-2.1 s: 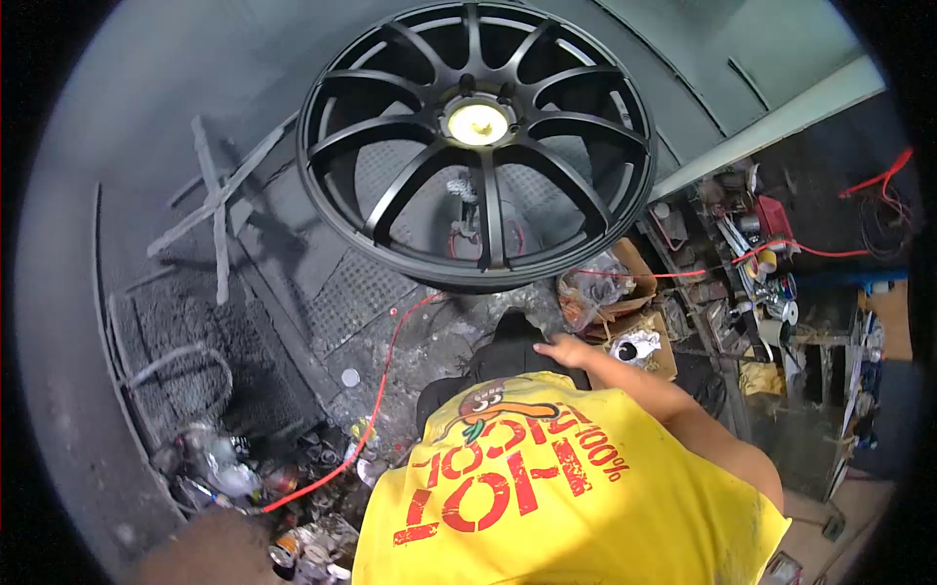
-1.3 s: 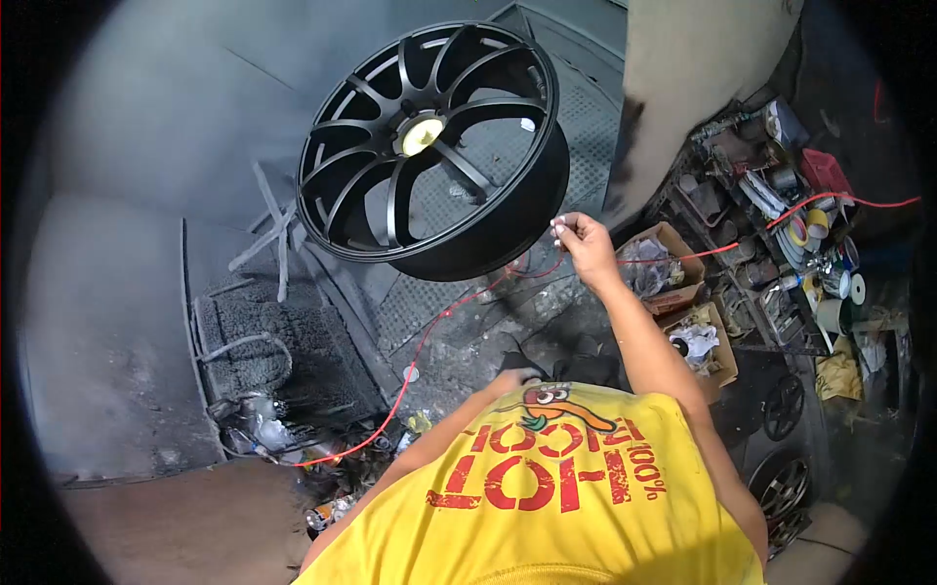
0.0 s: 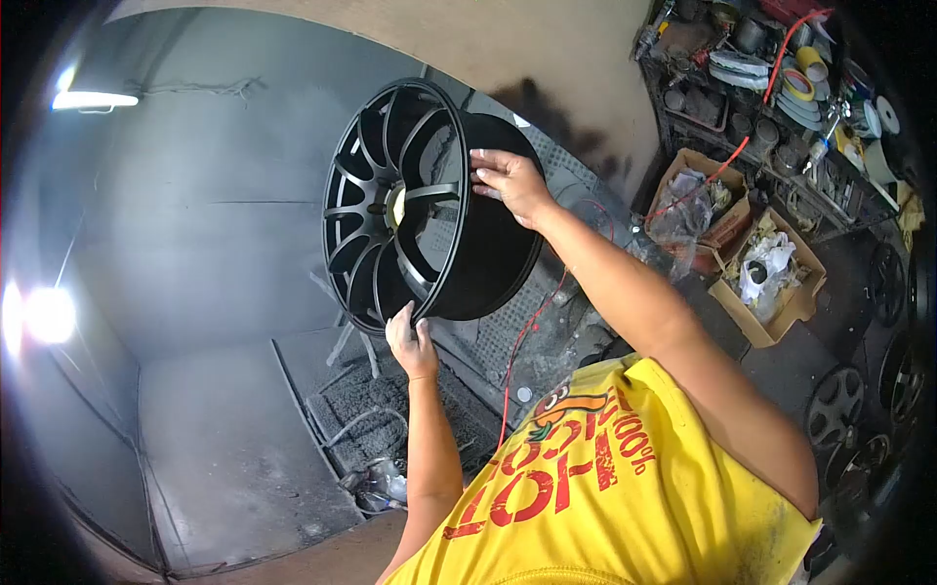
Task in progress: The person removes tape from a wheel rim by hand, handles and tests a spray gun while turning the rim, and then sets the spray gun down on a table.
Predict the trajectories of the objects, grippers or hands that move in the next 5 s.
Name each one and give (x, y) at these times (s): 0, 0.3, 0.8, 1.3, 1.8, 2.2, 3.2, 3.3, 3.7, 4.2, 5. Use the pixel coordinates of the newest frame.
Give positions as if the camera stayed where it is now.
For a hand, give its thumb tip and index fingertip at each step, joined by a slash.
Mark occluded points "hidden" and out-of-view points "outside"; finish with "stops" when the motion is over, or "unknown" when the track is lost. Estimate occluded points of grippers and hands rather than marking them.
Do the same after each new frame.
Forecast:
masking tape strip with handwriting: hidden hidden hidden hidden hidden hidden hidden hidden (449, 199) (449, 199) (462, 239)
left hand: (422, 320)/(412, 304) (415, 321)/(406, 309) (421, 317)/(409, 303) (422, 316)/(409, 304) (421, 313)/(410, 302) (422, 313)/(410, 302) (385, 349)/(368, 328) (386, 347)/(366, 331) stops
right hand: (479, 171)/(470, 156) (479, 203)/(474, 195) (470, 187)/(476, 181) (471, 186)/(476, 181) (471, 191)/(474, 185) (467, 183)/(475, 174) (677, 233)/(681, 233) (638, 225)/(642, 222) (473, 237)/(477, 210) (476, 219)/(477, 215) (485, 204)/(483, 208)

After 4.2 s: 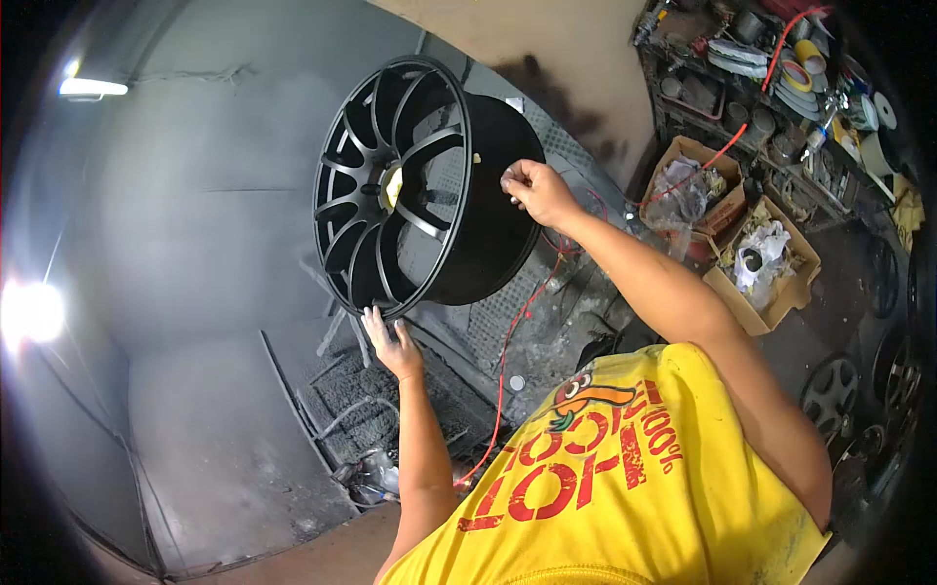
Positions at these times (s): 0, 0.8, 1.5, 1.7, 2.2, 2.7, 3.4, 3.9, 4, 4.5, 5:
black alloy wheel rim: (425, 187) (426, 185) (414, 198) (414, 198) (414, 198) (414, 198) (414, 198) (414, 198) (414, 198) (414, 198) (439, 202)
masking tape strip with handwriting: (477, 158) (492, 196) (486, 221) (490, 224) (500, 233) (507, 233) (504, 243) (505, 247) (507, 248) (557, 234) (646, 232)
left hand: (398, 322)/(376, 308) (398, 322)/(376, 307) (450, 300)/(436, 292) (482, 253)/(475, 240) (484, 238)/(493, 236) (470, 250)/(485, 249) (466, 259)/(480, 258) (467, 264)/(481, 263) (469, 265)/(484, 264) (444, 308)/(417, 291) (479, 220)/(459, 173)
right hand: (501, 185)/(501, 181) (514, 166)/(511, 171) (536, 190)/(533, 195) (540, 195)/(536, 200) (556, 202)/(549, 207) (563, 199)/(561, 206) (558, 209)/(555, 217) (559, 214)/(558, 221) (559, 214)/(559, 220) (586, 208)/(583, 212) (656, 225)/(650, 229)

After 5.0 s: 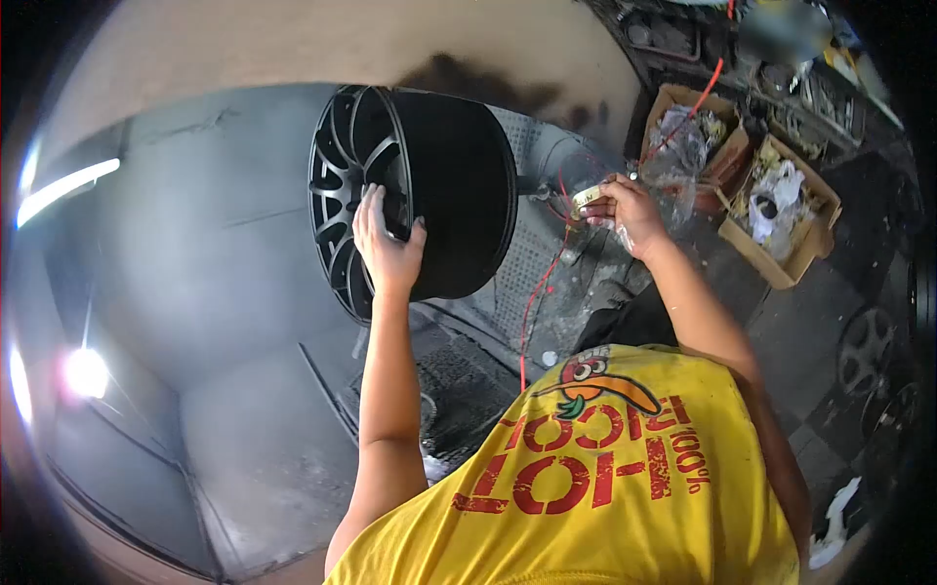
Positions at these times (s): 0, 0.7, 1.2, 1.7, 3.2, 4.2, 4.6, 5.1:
black alloy wheel rim: (413, 197) (409, 209) (413, 211) (412, 213) (408, 196) (365, 228) (383, 213) (397, 210)
masking tape strip with handwriting: (586, 197) (668, 258) (663, 253) (654, 253) (645, 251) (529, 276) (596, 286) hidden
left hand: (417, 223)/(383, 189) (408, 136)/(394, 135) (433, 204)/(418, 181) (395, 220)/(402, 234) (402, 282)/(396, 274) (396, 324)/(376, 327) (370, 344)/(356, 332) (462, 309)/(461, 294)
right hand: (605, 185)/(599, 190) (679, 256)/(673, 257) (677, 250)/(670, 253) (667, 251)/(662, 253) (661, 245)/(658, 245) (537, 263)/(539, 266) (602, 255)/(609, 252) (768, 207)/(779, 202)

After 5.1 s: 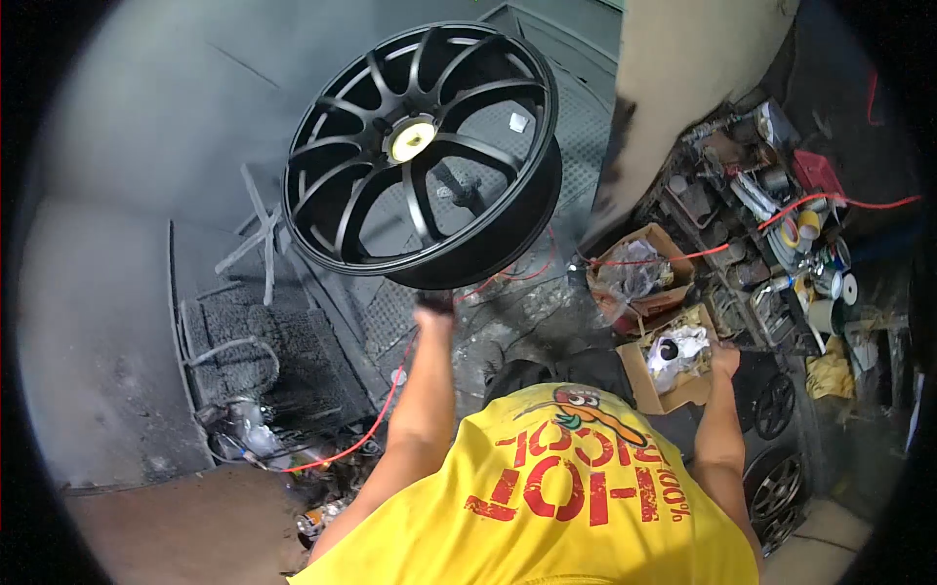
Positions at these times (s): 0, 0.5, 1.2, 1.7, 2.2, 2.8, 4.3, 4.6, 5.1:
metal spray gun with paint cup: (246, 431) (246, 431) (246, 431) (246, 431) (246, 431) (246, 431) (214, 429) (283, 385) (490, 343)
red air hose: (391, 395) (391, 395) (391, 395) (391, 395) (391, 395) (391, 395) (421, 406) (468, 370) (511, 434)
left hand: (418, 288)/(425, 273) (421, 285)/(430, 274) (398, 273)/(402, 257) (426, 273)/(428, 254) (472, 280)/(479, 273) (519, 423)/(544, 410) (252, 448)/(254, 453) (320, 425)/(316, 424) (437, 447)/(440, 427)
right hand: (714, 345)/(720, 345) (698, 358)/(702, 361) (661, 361)/(662, 366) (666, 363)/(668, 366) (653, 369)/(655, 373) (604, 324)/(610, 329) (367, 423)/(379, 406) (317, 416)/(325, 383) (435, 357)/(448, 345)

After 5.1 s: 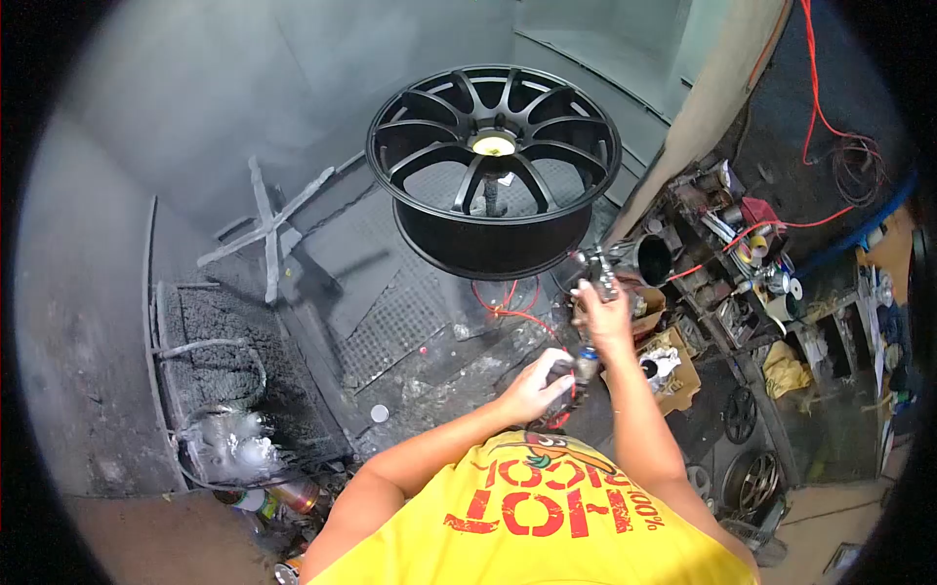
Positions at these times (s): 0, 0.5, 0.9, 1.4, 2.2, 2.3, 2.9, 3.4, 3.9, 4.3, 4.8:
black alloy wheel rim: (493, 168) (493, 168) (493, 168) (493, 168) (500, 165) (503, 168) (491, 172) (482, 173) (466, 171) (473, 169) (462, 170)
metal spray gun with paint cup: (608, 281) (656, 259) (563, 227) (609, 88) (649, 301) (657, 305) (677, 300) (679, 299) (685, 286) (644, 298) (680, 279)
red air hose: (561, 417) (626, 373) (610, 387) (594, 316) (558, 428) (536, 295) (556, 285) (567, 401) (565, 389) (536, 283) (570, 386)
left hand: (571, 380)/(570, 361) (550, 290)/(551, 281) (473, 242)/(474, 236) (492, 258)/(498, 260) (499, 270)/(520, 272) (506, 268)/(525, 272) (486, 273)/(499, 277) (444, 271)/(455, 277) (419, 270)/(430, 267) (451, 274)/(462, 271) (411, 267)/(419, 264)
right hand: (581, 284)/(585, 277) (648, 290)/(634, 267) (558, 262)/(543, 238) (588, 103)/(586, 103) (647, 321)/(635, 296) (657, 322)/(650, 296) (680, 315)/(673, 296) (678, 310)/(673, 292) (676, 290)/(675, 274) (645, 313)/(642, 289) (675, 285)/(673, 270)

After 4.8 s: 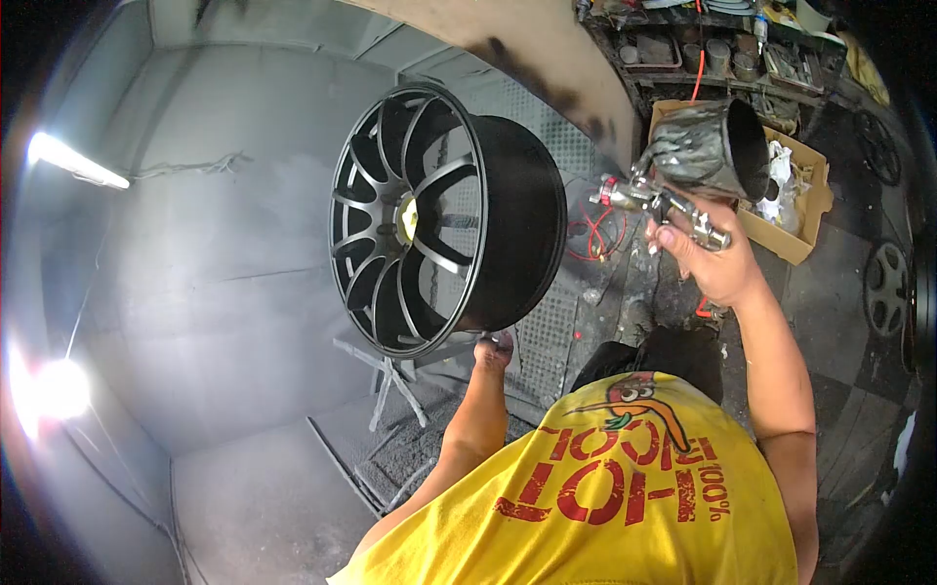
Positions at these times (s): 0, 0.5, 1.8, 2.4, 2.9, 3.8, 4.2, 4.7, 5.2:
black alloy wheel rim: (445, 219) (445, 219) (441, 219) (442, 215) (440, 217) (432, 223) (429, 224) (429, 226) (423, 233)
metal spray gun with paint cup: (671, 195) (637, 277) (652, 154) (622, 252) (649, 143) (629, 196) (616, 247) (658, 188) (584, 326)
red air hose: (703, 309) (710, 271) (694, 268) (572, 218) (685, 275) (665, 320) (658, 347) (685, 320) (661, 318)
left hand: (485, 333)/(490, 323) (513, 318)/(518, 308) (483, 332)/(487, 324) (505, 318)/(510, 307) (480, 329)/(487, 320) (466, 339)/(471, 330) (493, 323)/(497, 312) (509, 311)/(516, 300) (483, 335)/(487, 323)
right hand: (658, 235)/(650, 194) (636, 325)/(613, 283) (642, 198)/(631, 165) (620, 307)/(598, 263) (633, 185)/(626, 153) (612, 239)/(606, 199) (600, 292)/(589, 244) (635, 227)/(633, 195) (572, 368)/(568, 337)

